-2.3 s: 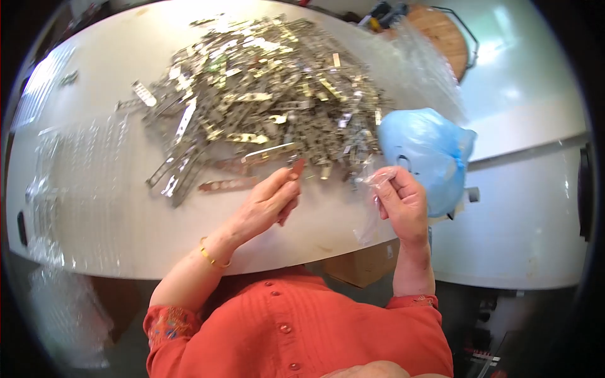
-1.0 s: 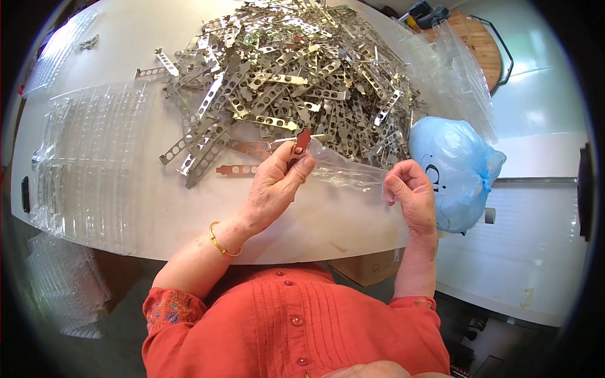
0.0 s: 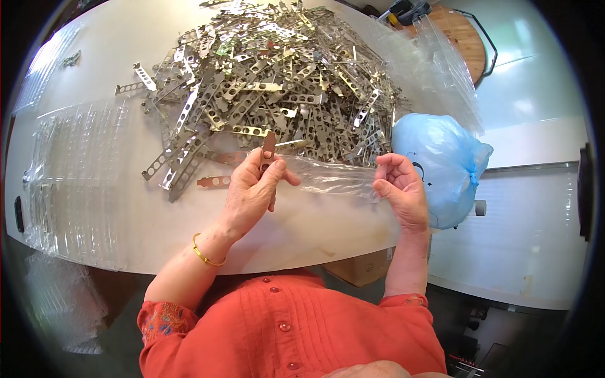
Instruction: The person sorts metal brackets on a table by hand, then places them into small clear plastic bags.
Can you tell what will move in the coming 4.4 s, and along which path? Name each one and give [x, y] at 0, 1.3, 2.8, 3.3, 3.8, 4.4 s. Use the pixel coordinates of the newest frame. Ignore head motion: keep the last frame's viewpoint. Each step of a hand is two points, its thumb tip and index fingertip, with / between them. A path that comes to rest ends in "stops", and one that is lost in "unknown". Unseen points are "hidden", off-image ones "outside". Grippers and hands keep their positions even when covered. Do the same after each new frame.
perforated metal bracket: [268, 154] [274, 159] [293, 194] [305, 200] [315, 200] [325, 197]
small clear plastic bag: [333, 178] [340, 159] [343, 173] [344, 189] [338, 194] [341, 194]
left hand: [282, 160]/[282, 164] [288, 166]/[297, 150] [298, 173]/[304, 185] [297, 197]/[298, 206] [305, 204]/[304, 203] [302, 213]/[323, 169]
right hand: [377, 183]/[380, 162] [399, 169]/[386, 151] [344, 179]/[340, 184] [331, 194]/[321, 179] [322, 191]/[320, 184] [315, 209]/[311, 193]

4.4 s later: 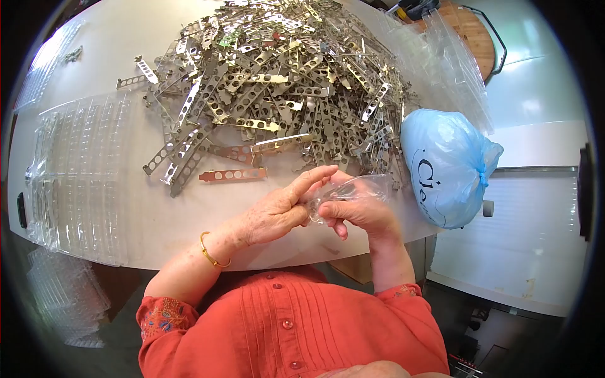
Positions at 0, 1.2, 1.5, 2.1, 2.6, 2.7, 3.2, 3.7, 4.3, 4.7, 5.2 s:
small clear plastic bag: [348, 192] [338, 192] [336, 198] [330, 195] [334, 195] [333, 195] [331, 195] [336, 190] [337, 192] [331, 191] [332, 194]
left hand: [307, 210]/[330, 165] [304, 207]/[311, 197] [307, 208]/[319, 193] [301, 209]/[315, 198] [308, 188]/[315, 186] [309, 193]/[314, 191] [310, 189]/[308, 193] [309, 186]/[306, 189] [310, 186]/[306, 188] [302, 176]/[300, 180] [307, 185]/[309, 181]
right hand: [320, 207]/[316, 190] [319, 215]/[314, 171] [316, 222]/[309, 173] [340, 196]/[337, 192] [364, 183]/[357, 182] [363, 182]/[357, 181] [361, 185]/[355, 184] [371, 180]/[366, 178] [371, 183]/[366, 181] [367, 184]/[364, 182] [364, 185]/[360, 182]

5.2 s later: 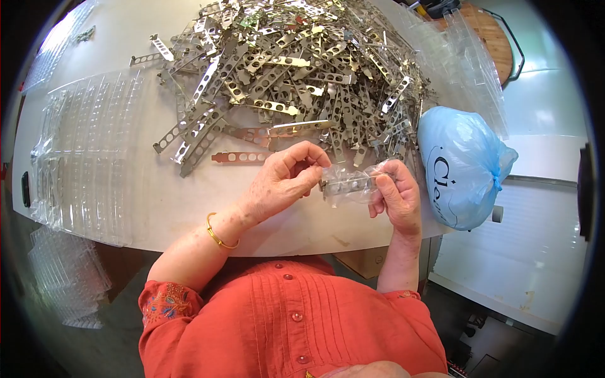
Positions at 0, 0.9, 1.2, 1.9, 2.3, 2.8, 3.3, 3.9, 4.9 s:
perforated metal bracket: [350, 184] [353, 175] [357, 172] [370, 167] [372, 166] [372, 167] [378, 169] [367, 170] [354, 173]
small clear plastic bag: [349, 183] [350, 174] [351, 171] [351, 163] [353, 159] [354, 161] [356, 160] [353, 165] [347, 170]
left hand: [325, 172]/[326, 168] [323, 159]/[322, 167] [320, 167]/[319, 167] [314, 156]/[311, 151] [319, 159]/[320, 156] [320, 157]/[321, 162] [308, 145]/[310, 146] [324, 170]/[330, 150] [318, 161]/[334, 154]
right hand: [382, 177]/[378, 174] [385, 173]/[379, 171] [389, 171]/[383, 170] [390, 170]/[384, 168] [392, 171]/[388, 168] [390, 171]/[386, 168] [400, 173]/[396, 170] [392, 173]/[385, 173] [379, 172]/[371, 172]

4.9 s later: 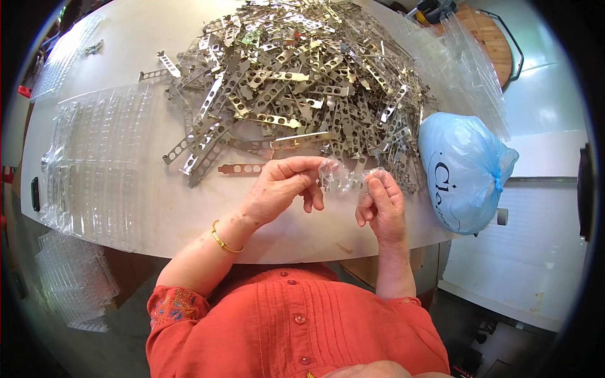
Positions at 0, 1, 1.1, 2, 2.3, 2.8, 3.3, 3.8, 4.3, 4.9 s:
perforated metal bracket: [354, 181] [339, 146] [338, 143] [348, 156] [343, 156] [343, 179] [302, 173] [48, 149] [70, 117] [68, 123]
small clear plastic bag: [346, 179] [333, 147] [331, 144] [340, 152] [326, 154] [339, 175] [304, 167] [48, 150] [69, 118] [68, 123]
left hand: [317, 171]/[332, 164] [302, 151]/[308, 135] [298, 148]/[303, 130] [300, 151]/[301, 147] [265, 147]/[268, 142] [323, 186]/[323, 179] [283, 189]/[282, 185] [49, 165]/[50, 165] [70, 124]/[70, 128] [80, 123]/[78, 125]
right hand: [377, 179]/[370, 180] [372, 141]/[365, 142] [373, 142]/[365, 141] [373, 156]/[372, 151] [372, 159]/[369, 153] [349, 179]/[347, 170] [342, 209]/[328, 184] [317, 213]/[314, 201] [310, 205]/[307, 195] [312, 203]/[307, 194]

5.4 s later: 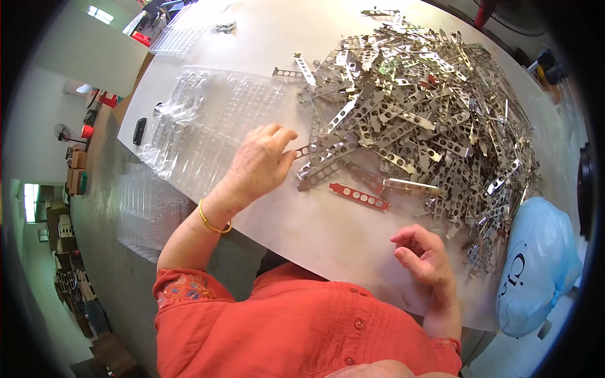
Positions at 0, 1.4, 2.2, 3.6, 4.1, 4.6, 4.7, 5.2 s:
perforated metal bracket: [302, 151] [412, 222] [413, 230] [425, 229] [421, 243] stops
left hand: [292, 148]/[293, 136] [409, 231]/[420, 236] [409, 236]/[424, 240] [414, 243]/[411, 241] [400, 247]/[405, 247] [329, 160]/[329, 152] [333, 164]/[335, 153] [325, 164]/[325, 159]
right hand: [398, 252]/[397, 242] [420, 219]/[418, 222] [426, 222]/[421, 227] [431, 236]/[422, 228] [421, 236]/[420, 230] stops

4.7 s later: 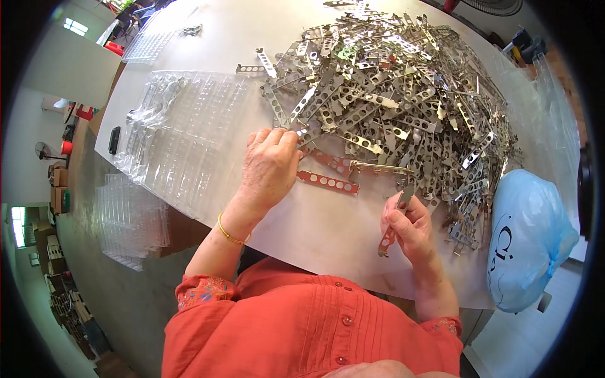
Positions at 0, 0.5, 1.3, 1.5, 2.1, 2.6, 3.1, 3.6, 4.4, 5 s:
perforated metal bracket: [395, 221] [396, 221] [396, 221] [395, 219] [391, 219] [390, 218] [391, 215] [388, 212] [368, 207] [370, 208]
perforated metal bracket: [302, 138] [300, 136] [361, 201] [363, 201] [361, 205] [362, 202] [360, 203] [375, 197] [344, 199] [344, 197]
left hand: [296, 151]/[297, 139] [285, 151]/[285, 146] [348, 209]/[357, 211] [353, 212]/[360, 214] [352, 212]/[356, 215] [357, 224]/[351, 220] [361, 219]/[358, 207] [369, 207]/[369, 202] [346, 210]/[344, 203] [343, 206]/[342, 201]
right hand: [394, 212]/[392, 214] [393, 212]/[393, 213] [393, 215]/[391, 214] [391, 213]/[390, 213] [386, 213]/[384, 213] [388, 209]/[385, 209] [392, 209]/[387, 208] [389, 207]/[393, 175] [363, 208]/[383, 166] [365, 206]/[387, 167]

